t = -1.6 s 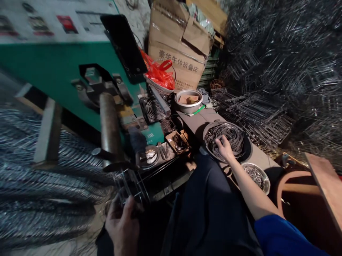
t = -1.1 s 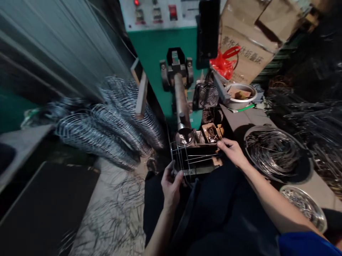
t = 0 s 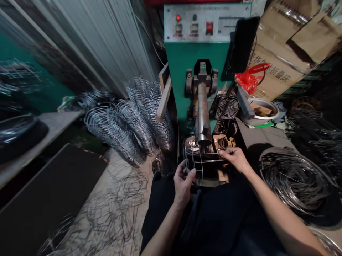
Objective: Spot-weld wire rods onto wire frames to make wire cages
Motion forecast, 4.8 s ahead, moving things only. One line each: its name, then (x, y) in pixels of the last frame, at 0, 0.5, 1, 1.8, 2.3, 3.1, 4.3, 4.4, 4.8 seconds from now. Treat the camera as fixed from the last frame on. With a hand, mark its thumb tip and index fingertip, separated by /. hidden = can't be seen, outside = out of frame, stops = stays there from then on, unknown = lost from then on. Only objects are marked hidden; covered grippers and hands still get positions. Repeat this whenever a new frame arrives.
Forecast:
curved wire cage frame: (193, 162) (194, 159) (185, 200) (194, 170) (195, 164) (198, 157) (198, 155) stops
left hand: (193, 169)/(187, 160) (195, 168)/(188, 160) (174, 203)/(172, 181) (194, 181)/(182, 160) (198, 172)/(183, 154) (201, 167)/(187, 150) (199, 162)/(186, 149) stops

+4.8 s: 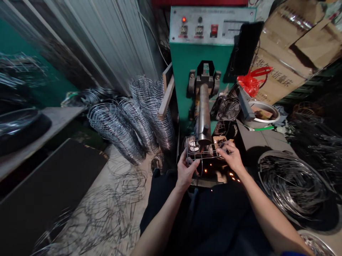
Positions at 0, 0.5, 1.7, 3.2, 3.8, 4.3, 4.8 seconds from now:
curved wire cage frame: (198, 153) (210, 216) (210, 217) (210, 218) (209, 190) (199, 175) (196, 172)
small metal piece: hidden hidden hidden hidden hidden outside (243, 173)
left hand: (199, 160)/(188, 148) (187, 219)/(189, 206) (193, 163)/(194, 163) (193, 161)/(193, 162) (205, 204)/(197, 191) (200, 193)/(187, 184) (199, 191)/(186, 184)
right hand: (217, 149)/(223, 155) (242, 179)/(235, 179) (213, 162)/(208, 159) (213, 162)/(218, 169) (291, 217)/(294, 221) outside (248, 179)/(243, 172)

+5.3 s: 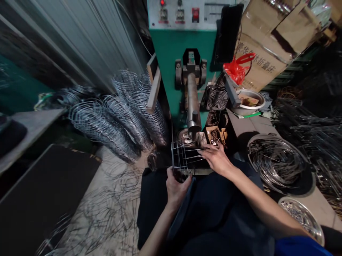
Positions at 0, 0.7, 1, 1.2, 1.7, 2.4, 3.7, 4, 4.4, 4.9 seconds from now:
curved wire cage frame: (185, 156) (179, 151) (179, 150) (179, 150) (178, 146) (203, 209) (191, 189) (185, 172) (181, 158) (178, 151)
small metal piece: (202, 149) (195, 142) (195, 141) (196, 141) (197, 139) hidden hidden hidden hidden hidden
small metal piece: hidden hidden hidden hidden hidden (285, 214) (217, 175) (205, 164) (199, 152) (195, 145)
left hand: (191, 174)/(178, 169) (184, 167)/(172, 164) (183, 165)/(171, 163) (183, 165)/(171, 162) (181, 160)/(167, 151) (190, 213)/(192, 204) (201, 202)/(181, 187) unknown
right hand: (205, 156)/(198, 153) (197, 148)/(192, 147) (196, 146)/(191, 146) (197, 146)/(193, 145) (202, 141)/(199, 141) (282, 215)/(288, 220) (221, 177)/(217, 173) (209, 169)/(203, 168) (202, 158)/(197, 155) (197, 150)/(191, 148)

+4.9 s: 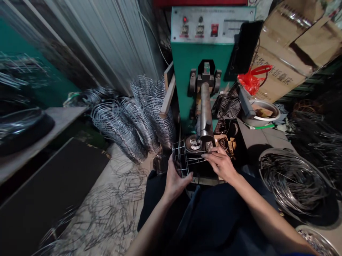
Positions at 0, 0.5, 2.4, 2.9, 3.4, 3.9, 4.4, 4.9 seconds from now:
curved wire cage frame: (185, 157) (185, 155) hidden (159, 162) stops
curved wire cage frame: hidden hidden hidden (140, 164) (181, 168) (196, 174) (194, 173) (194, 168)
bent wire rod: hidden hidden hidden hidden (288, 181) (249, 167) (217, 173) hidden

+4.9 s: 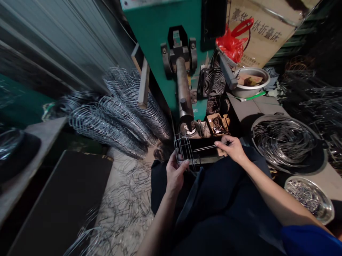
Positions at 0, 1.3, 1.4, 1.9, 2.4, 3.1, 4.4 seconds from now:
curved wire cage frame: (184, 151) (183, 136) (183, 136) (183, 134) (183, 132) (185, 134) (184, 147)
left hand: (188, 161)/(179, 149) (188, 141)/(179, 133) (188, 140)/(179, 132) (187, 138)/(178, 129) (187, 137)/(179, 129) (189, 141)/(180, 132) (188, 158)/(177, 148)

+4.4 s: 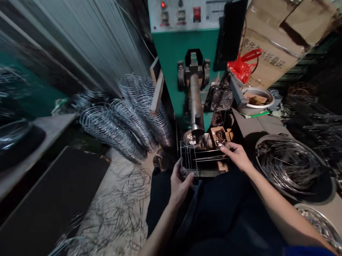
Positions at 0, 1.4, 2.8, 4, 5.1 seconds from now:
curved wire cage frame: (190, 159) (192, 152) (196, 149) (196, 144) (194, 187)
bent wire rod: (208, 151) (206, 143) (214, 142) (212, 139) hidden
left hand: (193, 171)/(182, 159) (196, 162)/(185, 151) (198, 161)/(186, 150) (196, 153)/(186, 143) (190, 196)/(187, 187)
right hand: (222, 147)/(230, 154) (218, 139)/(228, 145) (228, 145)/(230, 148) (223, 137)/(225, 140) (225, 174)/(226, 170)

